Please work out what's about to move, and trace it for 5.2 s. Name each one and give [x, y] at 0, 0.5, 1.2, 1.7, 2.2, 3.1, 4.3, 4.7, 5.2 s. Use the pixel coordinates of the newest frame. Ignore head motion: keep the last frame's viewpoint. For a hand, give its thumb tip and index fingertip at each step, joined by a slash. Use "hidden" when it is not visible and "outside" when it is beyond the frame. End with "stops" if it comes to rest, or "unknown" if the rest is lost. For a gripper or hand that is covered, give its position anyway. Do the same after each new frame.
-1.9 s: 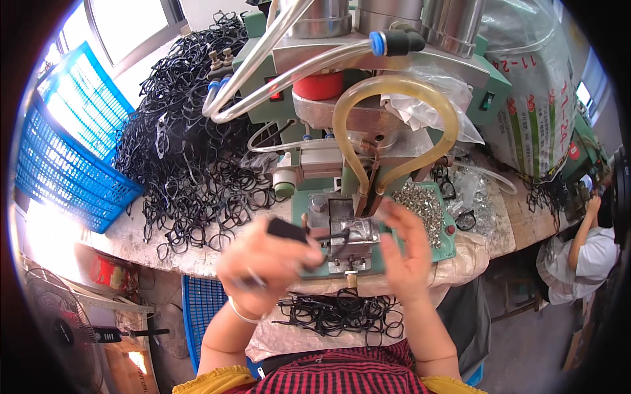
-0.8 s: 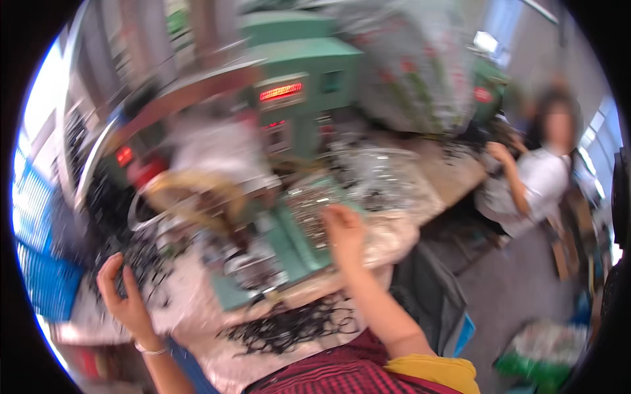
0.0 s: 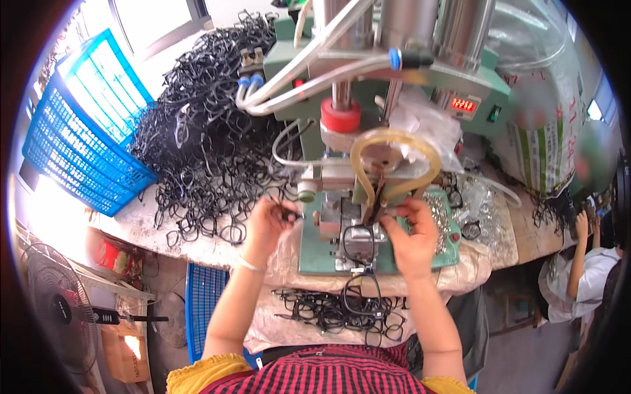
black eyeglass frame: [284, 213] [290, 222] [361, 266] [362, 269] [362, 269] [362, 269] hidden hidden hidden
black eyeglass frame: hidden hidden hidden hidden [255, 186] [270, 211] [361, 270] stops
left hand: [271, 198]/[279, 200] [268, 195]/[276, 192] [373, 256]/[377, 266] [278, 250]/[277, 246] [266, 185]/[264, 183] [254, 208]/[261, 205] [358, 279]/[368, 274] [223, 214]/[214, 193] [250, 183]/[251, 181]
right hand: [387, 220]/[399, 203] [372, 221]/[393, 195] [435, 224]/[439, 222] [442, 238]/[443, 232] [430, 247]/[432, 241] [376, 221]/[395, 197] [414, 228]/[417, 222] [435, 223]/[435, 218] [438, 249]/[440, 244]

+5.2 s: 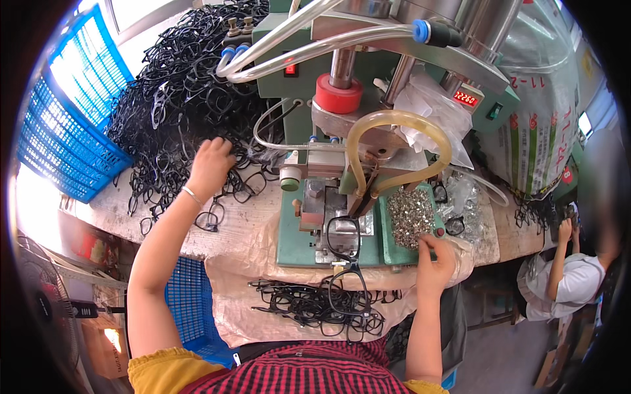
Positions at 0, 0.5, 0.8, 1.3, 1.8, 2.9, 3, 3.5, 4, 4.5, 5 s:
black eyeglass frame: [225, 158] [249, 189] [254, 215] [244, 191] [341, 274] [345, 263] [345, 263] [345, 263] [345, 263] hidden hidden
black eyeglass frame: hidden hidden hidden hidden [276, 186] [275, 182] [275, 187] [208, 192] [248, 199] [326, 236] [347, 263]
left hand: [227, 166]/[228, 163] [242, 170]/[247, 176] [237, 188]/[249, 194] [253, 167]/[257, 164] [355, 259]/[359, 274] [276, 186]/[275, 180] [274, 187]/[272, 184] [204, 176]/[207, 184] [220, 196]/[236, 188] [331, 273]/[336, 270] [335, 276]/[358, 266]
right hand: [423, 243]/[425, 238] [375, 210]/[377, 205] [367, 210]/[368, 204] [356, 215]/[377, 199] [414, 230]/[421, 224] [414, 208]/[417, 205] [417, 213]/[420, 210] [408, 248]/[412, 242] [358, 215]/[378, 188] [412, 242]/[419, 232] [418, 221]/[422, 219]

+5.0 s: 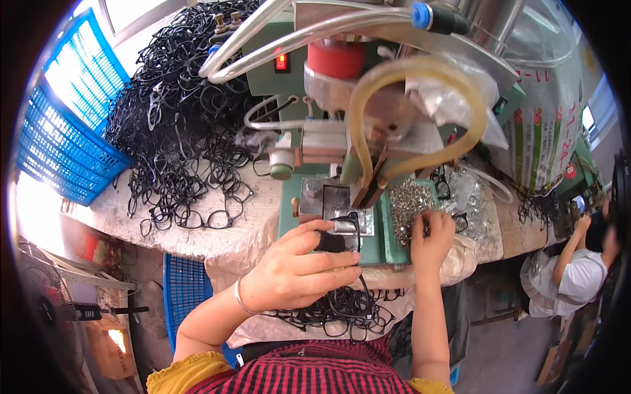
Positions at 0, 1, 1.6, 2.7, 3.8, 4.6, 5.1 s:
black eyeglass frame: hidden [231, 215] [213, 191] [348, 264] [343, 263] [343, 263] hidden
black eyeglass frame: hidden hidden hidden hidden [241, 193] [249, 198] [353, 265]
left hand: [335, 276]/[358, 266] [234, 233]/[243, 224] [214, 187]/[215, 179] [361, 254]/[364, 272] [238, 180]/[240, 183] [216, 192]/[231, 182] [340, 276]/[352, 268]
right hand: [420, 217]/[425, 214] [429, 230]/[431, 225] [374, 206]/[382, 195] [422, 215]/[426, 213] [446, 253]/[450, 249] [359, 210]/[381, 180] [420, 226]/[425, 222]

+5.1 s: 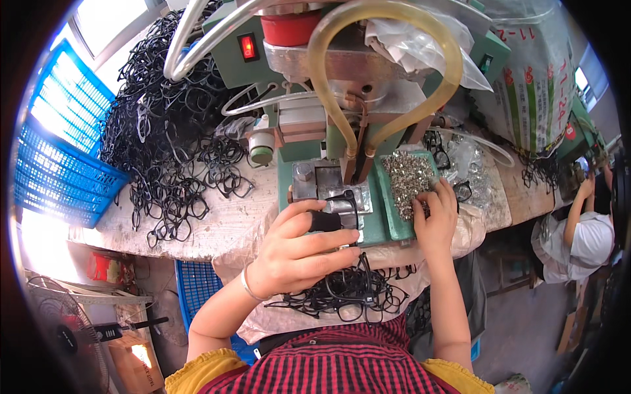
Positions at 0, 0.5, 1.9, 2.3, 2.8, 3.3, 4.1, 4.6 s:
black eyeglass frame: [345, 246] [332, 264] [342, 253] [342, 253] hidden hidden hidden hidden
black eyeglass frame: hidden hidden [240, 203] [246, 179] [344, 243] [350, 248] [345, 250] [345, 250]
black eyeglass frame: hidden hidden hidden hidden hidden hidden [219, 171] [239, 201]
left hand: [342, 261]/[352, 251] [343, 258]/[360, 249] [224, 198]/[228, 192] [260, 188]/[265, 169] [344, 259]/[357, 250] [336, 270]/[349, 257] [220, 163]/[223, 167] [224, 200]/[228, 194]
right hand: [421, 202]/[426, 197] [442, 180]/[444, 180] [364, 186]/[379, 163] [353, 195]/[371, 160] [449, 178]/[452, 169] [443, 202]/[445, 199] [430, 229]/[433, 223] [358, 192]/[373, 166]

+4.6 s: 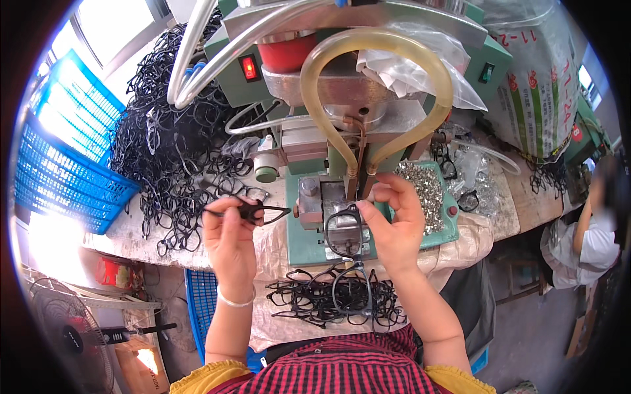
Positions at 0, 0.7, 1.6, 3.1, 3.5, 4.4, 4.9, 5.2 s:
black eyeglass frame: [248, 212] [351, 256] [362, 257] [362, 257] hidden hidden hidden hidden
black eyeglass frame: hidden hidden hidden [264, 226] [350, 262] stops
black eyeglass frame: hidden hidden hidden hidden hidden hidden [235, 212] [244, 200]
left hand: [233, 213]/[236, 207] [343, 273]/[358, 268] [214, 184]/[206, 167] [297, 227]/[298, 222] [349, 270]/[362, 263] [237, 181]/[238, 177] [222, 202]/[231, 202] [232, 198]/[238, 193]
right hand: [364, 205]/[378, 179] [429, 209]/[433, 198] [434, 196]/[435, 190] [370, 216]/[380, 184] [424, 202]/[427, 198] [418, 198]/[422, 197] [423, 224]/[424, 217] [366, 202]/[378, 183]

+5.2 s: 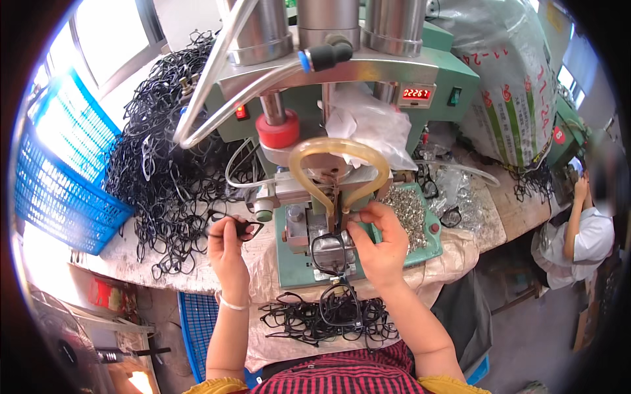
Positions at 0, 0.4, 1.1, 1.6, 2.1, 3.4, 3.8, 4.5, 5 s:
black eyeglass frame: [237, 227] [249, 223] [324, 277] [325, 271] [325, 271] hidden hidden hidden hidden
black eyeglass frame: hidden hidden hidden hidden hidden [245, 204] [268, 245] [344, 275] [366, 272]
left hand: [225, 225]/[231, 220] [255, 231]/[258, 219] [339, 288]/[335, 275] [240, 204]/[228, 192] [236, 202]/[234, 197] [253, 222]/[252, 206] [280, 259]/[282, 255] [331, 289]/[345, 282] [206, 226]/[201, 217]
right hand: [348, 226]/[358, 208] [339, 235]/[355, 200] [391, 229]/[399, 226] [384, 226]/[393, 218] [400, 221]/[403, 217] [336, 230]/[353, 197] [364, 251]/[373, 220] [386, 224]/[390, 219] [411, 210]/[412, 208]

